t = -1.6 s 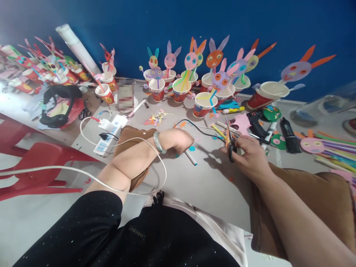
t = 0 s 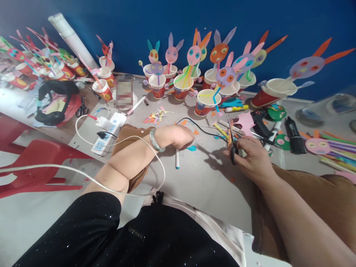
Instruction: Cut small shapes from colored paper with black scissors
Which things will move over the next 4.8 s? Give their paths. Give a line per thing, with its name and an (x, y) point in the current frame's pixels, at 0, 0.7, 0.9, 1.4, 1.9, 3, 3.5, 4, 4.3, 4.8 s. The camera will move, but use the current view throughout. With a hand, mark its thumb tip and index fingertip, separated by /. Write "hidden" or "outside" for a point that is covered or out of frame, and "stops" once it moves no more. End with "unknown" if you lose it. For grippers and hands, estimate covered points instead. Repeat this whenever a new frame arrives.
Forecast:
black scissors: (233, 142) (233, 142) (235, 143) (241, 144) (245, 142) (251, 140) (259, 140) (242, 146) (240, 147) (239, 147)
small blue paper piece: (192, 148) (194, 149) (202, 148) (228, 143) (230, 149) (232, 150) (235, 146) (240, 129) (235, 132) (235, 132)
left hand: (177, 144)/(180, 150) (192, 145)/(194, 147) (201, 148)/(202, 149) (227, 149)/(233, 142) (228, 142)/(230, 140) (235, 150)/(230, 149) (243, 151)/(229, 149) (246, 131)/(234, 134) (236, 133)/(227, 134) (232, 133)/(225, 134)
right hand: (222, 150)/(234, 153) (222, 148)/(234, 152) (222, 148)/(236, 154) (224, 151)/(233, 154) (226, 148)/(233, 151) (229, 147)/(237, 152) (233, 145)/(239, 150) (235, 162)/(228, 156) (236, 163)/(232, 161) (235, 162)/(234, 163)

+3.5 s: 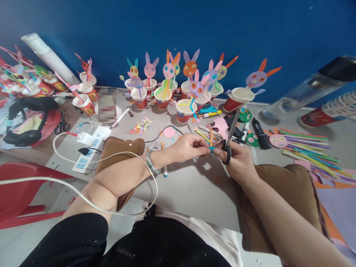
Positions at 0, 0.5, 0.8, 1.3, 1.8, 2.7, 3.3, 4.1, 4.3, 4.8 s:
black scissors: (229, 142) (216, 149) (214, 150) stops
small blue paper piece: (211, 149) (210, 135) (208, 137) (207, 137) (206, 137) (206, 136) stops
left hand: (217, 153)/(207, 152) (215, 136)/(207, 139) (208, 138)/(202, 139) (205, 138)/(200, 139) (208, 138)/(199, 139) (210, 137)/(202, 138) (206, 135)/(200, 137) (207, 135)/(197, 136) stops
right hand: (209, 149)/(215, 152) (211, 164)/(208, 158) (211, 165)/(211, 163) (211, 165)/(213, 165) (209, 163)/(214, 165) stops

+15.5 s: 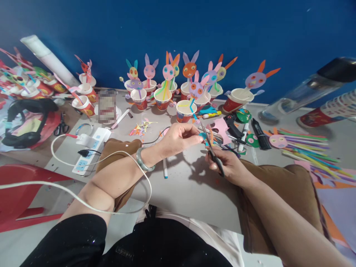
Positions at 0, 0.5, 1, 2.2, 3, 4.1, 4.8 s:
left hand: (205, 139)/(197, 141) (205, 136)/(197, 140) (209, 141)/(198, 143) (209, 140)/(199, 143) (204, 131)/(197, 139) (203, 137)/(195, 139) (207, 140)/(199, 142)

